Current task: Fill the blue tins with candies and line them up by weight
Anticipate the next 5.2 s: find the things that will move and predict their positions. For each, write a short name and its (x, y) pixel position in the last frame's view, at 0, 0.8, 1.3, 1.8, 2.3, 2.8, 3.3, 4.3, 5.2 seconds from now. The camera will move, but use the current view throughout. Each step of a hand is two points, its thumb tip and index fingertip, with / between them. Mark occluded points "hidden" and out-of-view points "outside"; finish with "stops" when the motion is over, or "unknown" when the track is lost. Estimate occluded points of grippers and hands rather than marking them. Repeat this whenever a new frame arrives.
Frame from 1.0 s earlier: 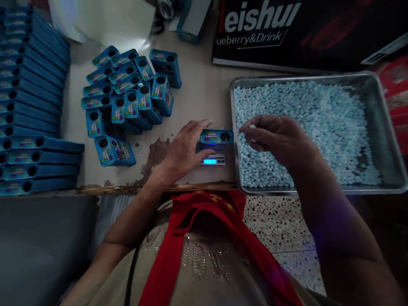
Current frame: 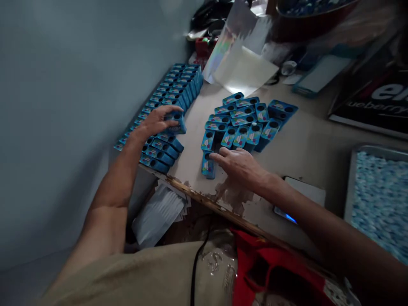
blue candy tin: (221, 162) (309, 187) (316, 190) (316, 190) (319, 189) (356, 195) (385, 202) (332, 197) (332, 197)
right hand: (225, 163)/(211, 159) (325, 198)/(321, 201) (386, 213)/(377, 196) outside outside outside outside outside (396, 219)/(384, 214)

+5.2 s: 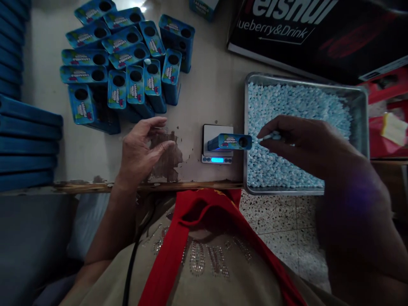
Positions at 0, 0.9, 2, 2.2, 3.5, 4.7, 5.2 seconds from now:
blue candy tin: (231, 142) (254, 117) (229, 134) (229, 134) (235, 137) (236, 116) (243, 122)
left hand: (179, 144)/(166, 120) (250, 138)/(269, 134) (223, 148)/(214, 117) (229, 145)/(219, 109) (229, 148)/(239, 125) (231, 122)/(249, 114) (235, 122)/(247, 114)
right hand: (263, 144)/(258, 142) (282, 123)/(261, 124) (257, 128)/(254, 122) (254, 133)/(248, 126) (248, 128)/(247, 123) (256, 118)/(251, 118) (261, 122)/(258, 120)

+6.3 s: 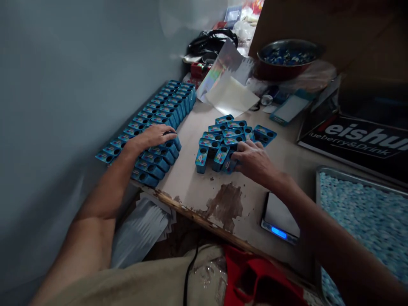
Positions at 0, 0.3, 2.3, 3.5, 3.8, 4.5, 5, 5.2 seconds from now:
blue candy tin: (232, 160) (258, 185) (294, 205) (328, 210) (317, 201) (254, 163) (225, 142) (189, 105)
left hand: (175, 136)/(176, 135) (178, 146)/(180, 135) (251, 195)/(255, 189) (323, 216)/(350, 222) (311, 202)/(334, 203) (253, 171)/(252, 154) (224, 151)/(218, 132) (195, 115)/(181, 96)
right hand: (234, 165)/(234, 166) (266, 188)/(268, 190) outside unknown

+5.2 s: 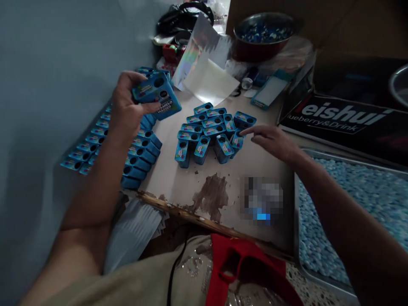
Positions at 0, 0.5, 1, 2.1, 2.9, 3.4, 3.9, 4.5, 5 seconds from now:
blue candy tin: (157, 95) (160, 127) (162, 128) (173, 128) stops
blue candy tin: (237, 141) (258, 153) (281, 191) (285, 190) (363, 201) (365, 195) (354, 197) (280, 185) (285, 188)
left hand: (167, 106)/(148, 85) (165, 131)/(160, 123) (170, 128)/(161, 122) (276, 203)/(279, 177) (354, 209)/(371, 197) (355, 202)/(376, 191) (347, 205)/(355, 187) (286, 195)/(270, 175) (249, 177)/(243, 168)
right hand: (255, 138)/(240, 137) (263, 156)/(266, 158) (285, 198)/(284, 199) (312, 211)/(310, 209) outside outside (391, 220)/(393, 227) (321, 215)/(318, 208) (397, 212)/(392, 219)

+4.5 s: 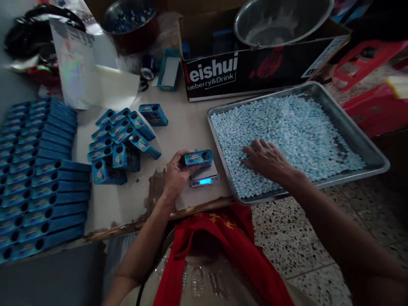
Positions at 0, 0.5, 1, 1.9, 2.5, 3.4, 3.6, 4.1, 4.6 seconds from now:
handful of pale blue candies: hidden (271, 143) hidden hidden (217, 147) hidden hidden hidden hidden
left hand: (203, 165)/(191, 154) (172, 168)/(166, 163) (187, 168)/(178, 160) (186, 169)/(175, 154) (181, 172)/(172, 159) (179, 176)/(173, 165) (180, 174)/(174, 165) (182, 175)/(176, 165) (191, 162)/(185, 157)
right hand: (245, 161)/(243, 156) (268, 134)/(271, 140) (262, 126)/(271, 138) (214, 150)/(214, 151) (213, 147)/(208, 141) unknown

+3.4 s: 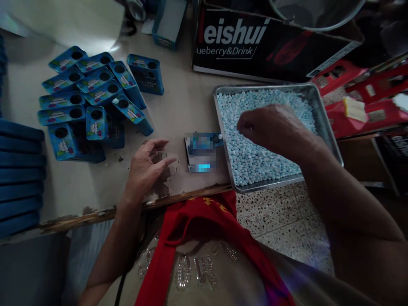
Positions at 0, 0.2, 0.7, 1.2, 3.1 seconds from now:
blue candy tin: (206, 142) (206, 142) (206, 142) (206, 142) outside
left hand: (177, 158)/(168, 144) (177, 156)/(170, 145) (182, 157)/(174, 145) (199, 144)/(189, 136) outside

